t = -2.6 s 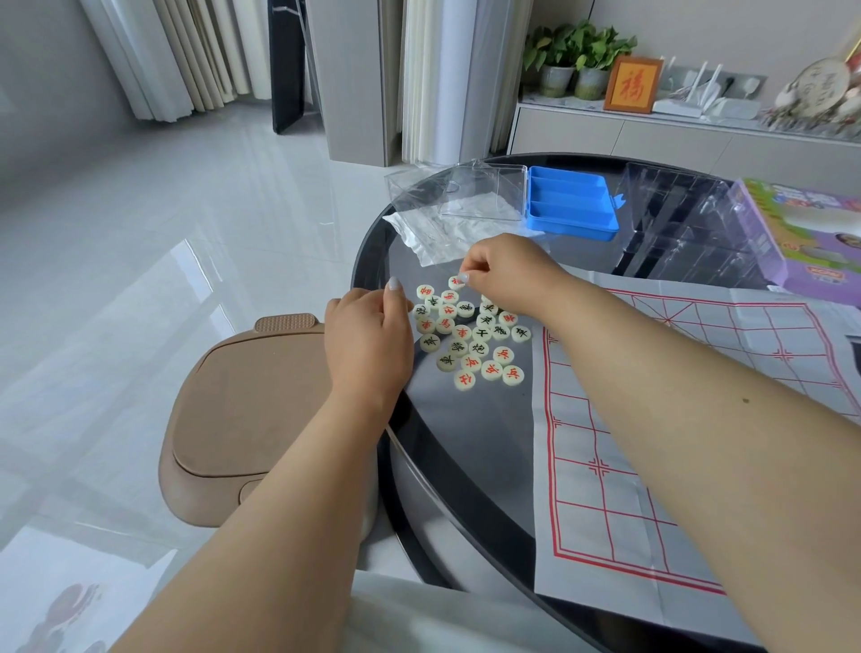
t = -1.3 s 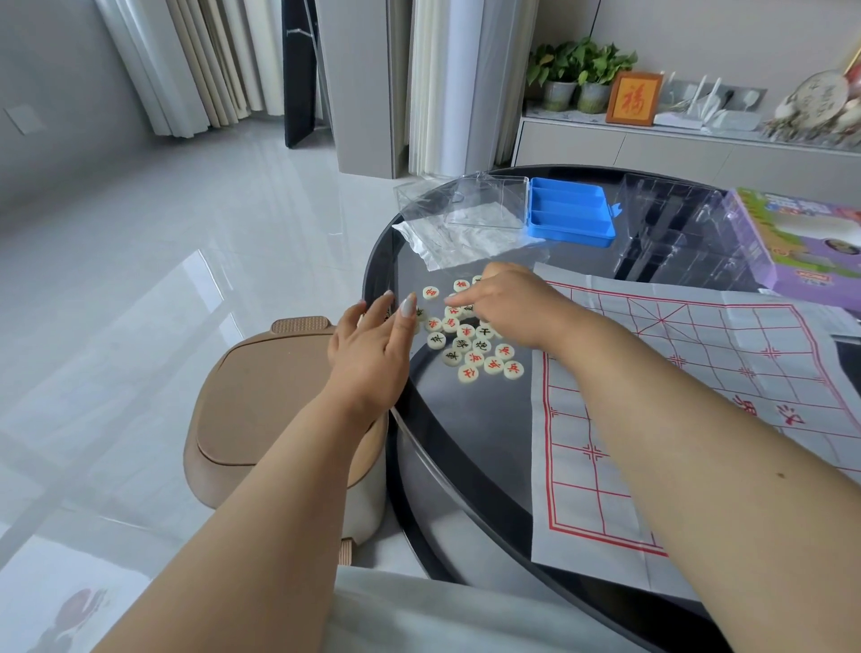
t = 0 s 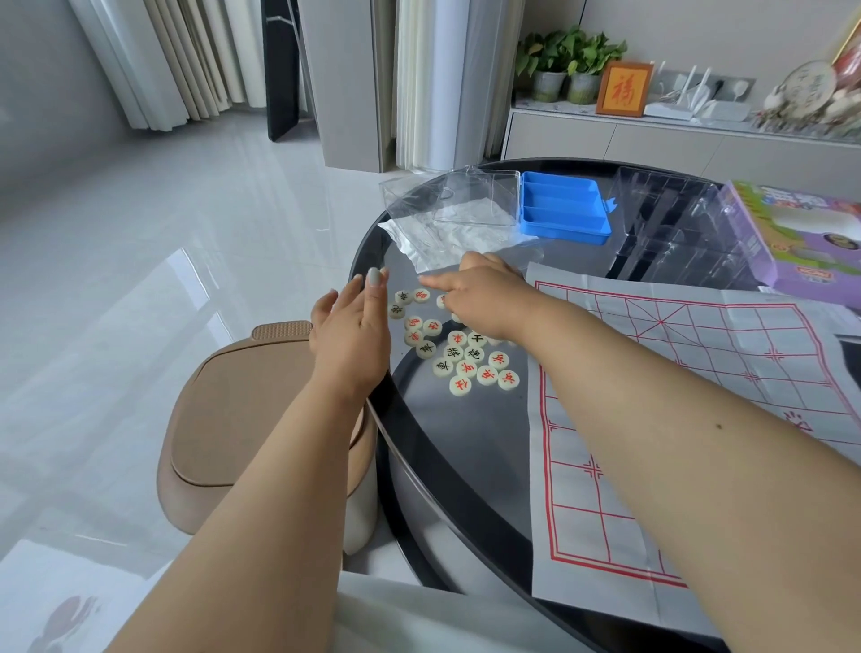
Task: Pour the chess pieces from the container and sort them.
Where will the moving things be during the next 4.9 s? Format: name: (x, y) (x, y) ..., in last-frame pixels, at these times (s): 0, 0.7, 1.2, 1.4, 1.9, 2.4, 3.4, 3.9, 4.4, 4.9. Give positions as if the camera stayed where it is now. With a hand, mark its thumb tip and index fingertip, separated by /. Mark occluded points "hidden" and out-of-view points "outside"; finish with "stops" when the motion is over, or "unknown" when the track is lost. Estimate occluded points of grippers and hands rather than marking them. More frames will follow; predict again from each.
round chess piece with black character: (443, 366) (443, 366) (443, 366) (443, 366) (443, 366) (443, 366) (443, 366) (443, 366) (443, 366) (462, 338)
left hand: (372, 269)/(387, 268) (387, 283)/(407, 295) (385, 278)/(396, 321) (400, 285)/(415, 313) (394, 281)/(417, 294) (369, 273)/(405, 294) (415, 298)/(441, 308) (432, 318)/(459, 325) (392, 293)/(431, 314) (399, 300)/(431, 312)
right hand: (450, 288)/(414, 273) (468, 293)/(430, 286) (454, 283)/(448, 265) (448, 291)/(448, 282) (470, 275)/(469, 286) (446, 296)/(402, 294) (505, 298)/(470, 299) (508, 325)/(478, 331) (471, 353)/(415, 350) (492, 330)/(448, 328)

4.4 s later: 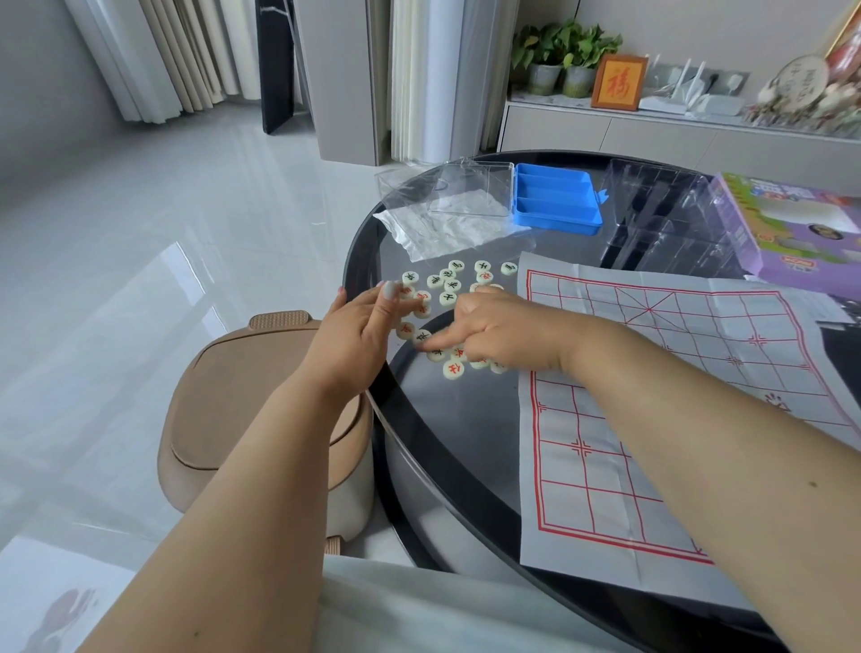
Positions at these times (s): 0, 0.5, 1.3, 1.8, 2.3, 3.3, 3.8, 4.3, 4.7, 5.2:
round chess piece with black character: (468, 340) (468, 340) (451, 309) (454, 308) hidden hidden hidden hidden hidden hidden
round chess piece with black character: (437, 353) (456, 323) (438, 323) hidden hidden hidden hidden hidden hidden hidden
left hand: (388, 280)/(425, 302) (394, 286)/(426, 300) (415, 301)/(424, 296) (417, 308)/(427, 313) (442, 314)/(448, 317) (394, 273)/(433, 291) (399, 274)/(434, 301) (397, 273)/(433, 302) (417, 284)/(446, 321) (393, 266)/(432, 296)
right hand: (464, 339)/(410, 336) (484, 316)/(442, 315) (481, 296)/(432, 298) (497, 276)/(450, 274) (524, 325)/(466, 317) (498, 324)/(447, 328) (461, 339)/(456, 327) (457, 343)/(457, 332) (458, 346)/(455, 332) (469, 328)/(456, 319)

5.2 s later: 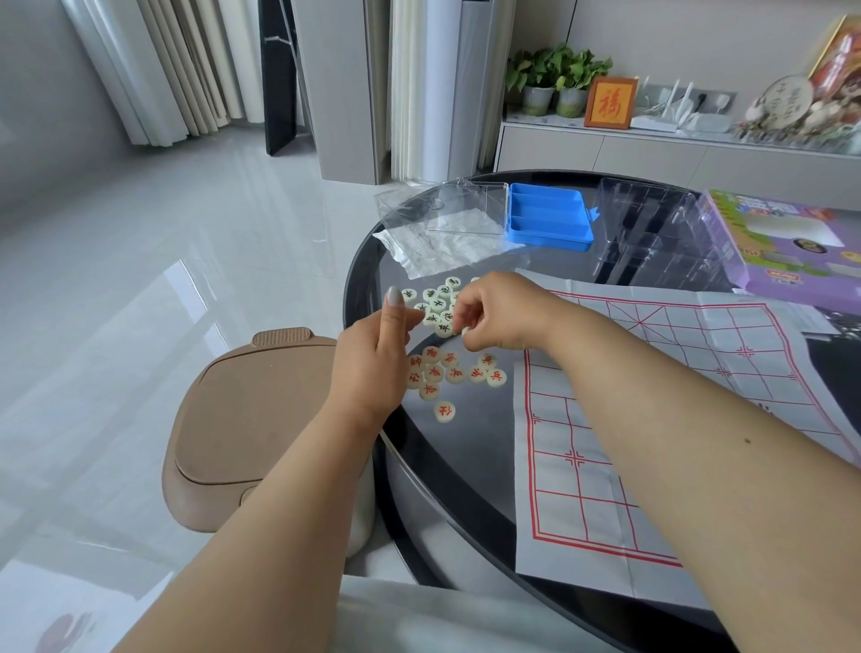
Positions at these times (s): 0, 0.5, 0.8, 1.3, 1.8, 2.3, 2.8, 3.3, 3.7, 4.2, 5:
round chess piece with red character: hidden (492, 322) (492, 322) (492, 322) (492, 322) (492, 322) (492, 322) (492, 322) (492, 322) (481, 342) (464, 339)
round chess piece with red character: hidden hidden hidden hidden hidden (394, 374) (394, 374) (394, 374) (394, 374) (394, 374) (410, 358)
left hand: (391, 285)/(429, 312) (392, 285)/(426, 306) (426, 290)/(460, 309) (433, 291)/(447, 307) (443, 300)/(450, 324) (395, 314)/(418, 302) (410, 314)/(429, 311) (402, 304)/(412, 297) (421, 310)/(428, 299) (412, 317)/(407, 318) (428, 353)/(421, 332)
right hand: (465, 343)/(452, 334) (457, 298)/(462, 303) (535, 290)/(492, 291) (501, 306)/(466, 303) (522, 297)/(475, 297) (517, 294)/(473, 279) (511, 316)/(457, 311) (513, 311)/(464, 313) (523, 301)/(490, 308) (474, 338)/(468, 316) (462, 334)/(455, 323)

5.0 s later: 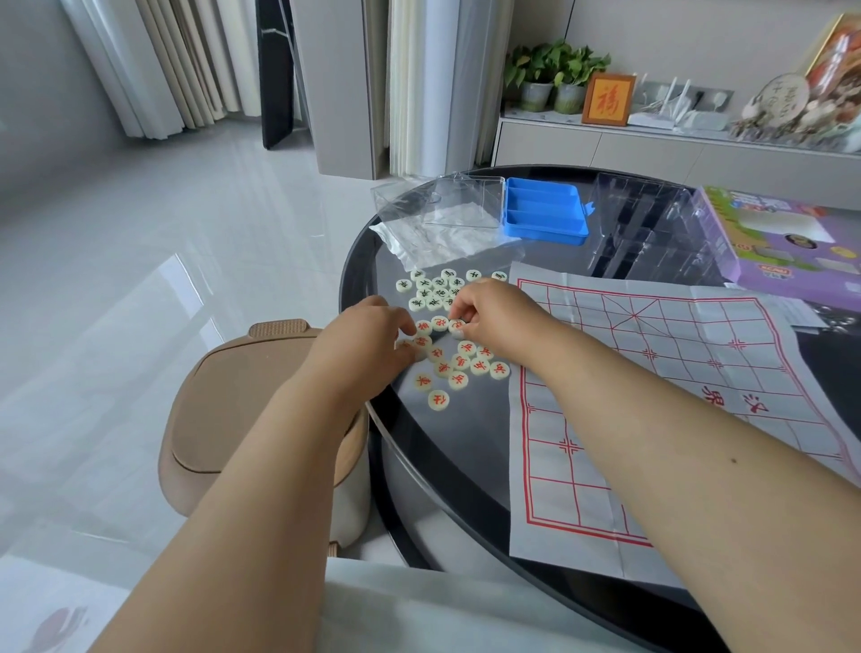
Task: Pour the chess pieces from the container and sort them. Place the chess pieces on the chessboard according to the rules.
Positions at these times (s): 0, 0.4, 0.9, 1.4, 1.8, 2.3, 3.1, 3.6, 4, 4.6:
round chess piece with red character: (499, 369) (499, 369) (499, 369) (499, 369) (499, 369) (479, 347) (473, 345) (687, 419) hidden hidden
round chess piece with red character: (457, 380) (457, 380) (457, 380) (457, 380) (457, 380) (457, 380) (457, 380) (457, 380) (457, 380) (441, 387)
round chess piece with red character: (457, 327) (457, 327) (638, 354) (701, 455) hidden hidden hidden (668, 447) (668, 447) hidden
round chess piece with red character: (405, 349) (425, 348) (549, 367) (591, 449) stops
left hand: (422, 343)/(416, 323) (427, 339)/(420, 324) (570, 361)/(551, 341) (634, 430)/(602, 393) (464, 410)/(425, 357) (440, 386)/(428, 364) (447, 370)/(431, 354) (615, 413)/(599, 387) (641, 396)/(626, 389) (441, 364)/(436, 324)
right hand: (456, 325)/(449, 315) (455, 325)/(449, 322) (601, 348)/(596, 339) (655, 429)/(635, 388) (489, 381)/(493, 339) (490, 358)/(471, 331) (476, 345)/(465, 334) (696, 425)/(677, 419) (723, 424)/(679, 400) (440, 389)/(467, 345)

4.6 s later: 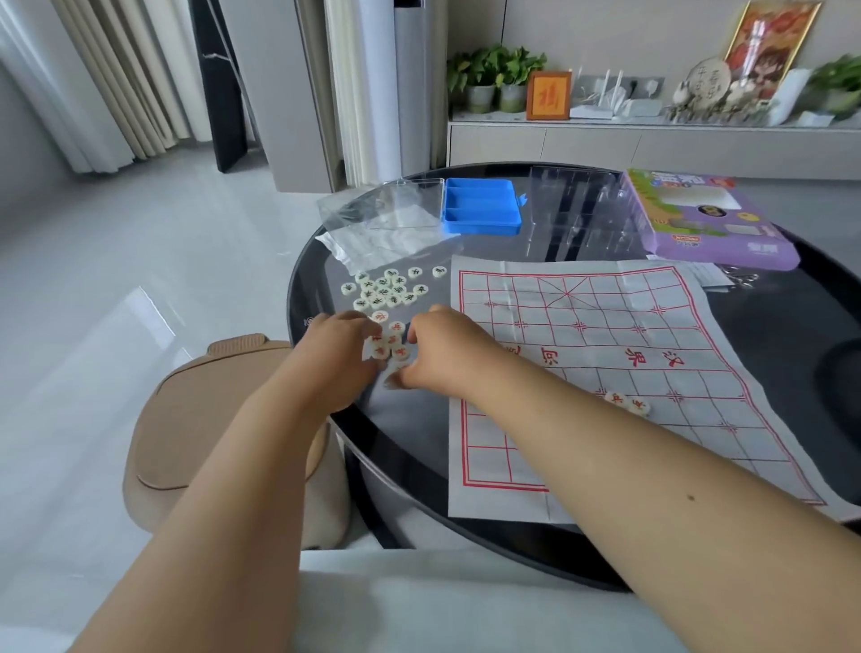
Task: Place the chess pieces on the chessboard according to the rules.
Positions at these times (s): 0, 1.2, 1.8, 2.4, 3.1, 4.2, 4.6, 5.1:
round chess piece with red character: (379, 316) (379, 316) (379, 316) (379, 316) (379, 316) (410, 331) (625, 354) (655, 433)
round chess piece with red character: hidden (389, 349) (389, 349) (389, 349) (389, 349) (395, 338) (525, 400) (534, 434)
left hand: (385, 356)/(379, 321) (370, 347)/(344, 330) (384, 329)/(355, 327) (565, 432)/(568, 404) (403, 346)/(375, 311) (405, 334)/(387, 324) (543, 402)/(533, 379) (544, 437)/(545, 404)
right hand: (383, 379)/(409, 337) (402, 360)/(401, 358) (509, 338)/(503, 327) (607, 440)/(584, 413) (414, 325)/(394, 300) (415, 334)/(398, 325) (619, 357)/(609, 351) (661, 439)/(636, 422)

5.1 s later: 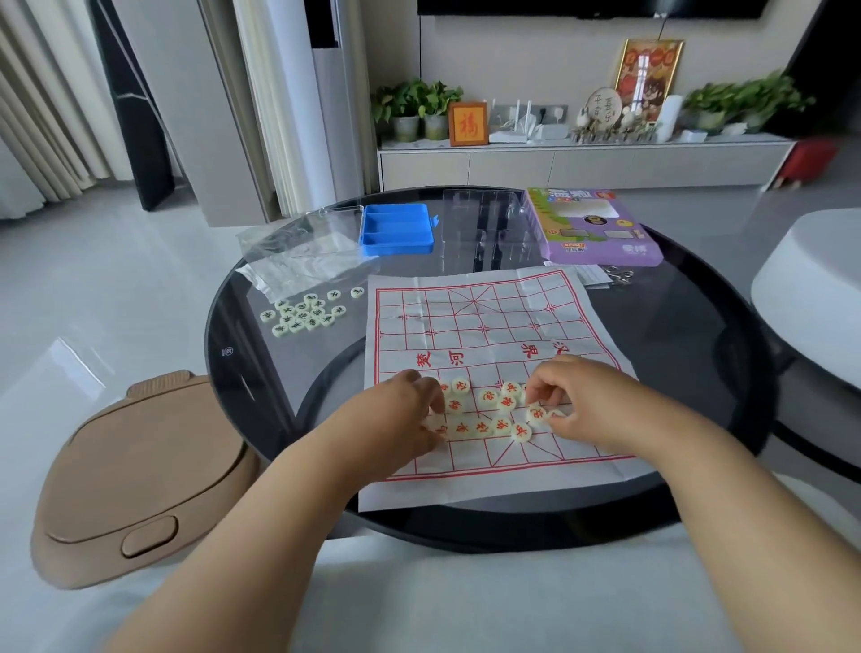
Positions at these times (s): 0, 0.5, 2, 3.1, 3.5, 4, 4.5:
round chess piece with black character: (357, 292) (357, 292) (357, 292) (357, 292) (352, 293) (335, 298) (388, 305)
left hand: (446, 430)/(447, 401) (446, 395)/(427, 368) (304, 329)/(290, 323) (359, 295)/(343, 281) (337, 313)/(323, 304) (326, 320)/(317, 313) (331, 326)/(322, 320)
right hand: (545, 418)/(522, 406) (515, 393)/(501, 383) (320, 334)/(320, 318) (402, 282)/(395, 274) (346, 299)/(347, 280) (327, 303)/(334, 284) (341, 310)/(336, 306)

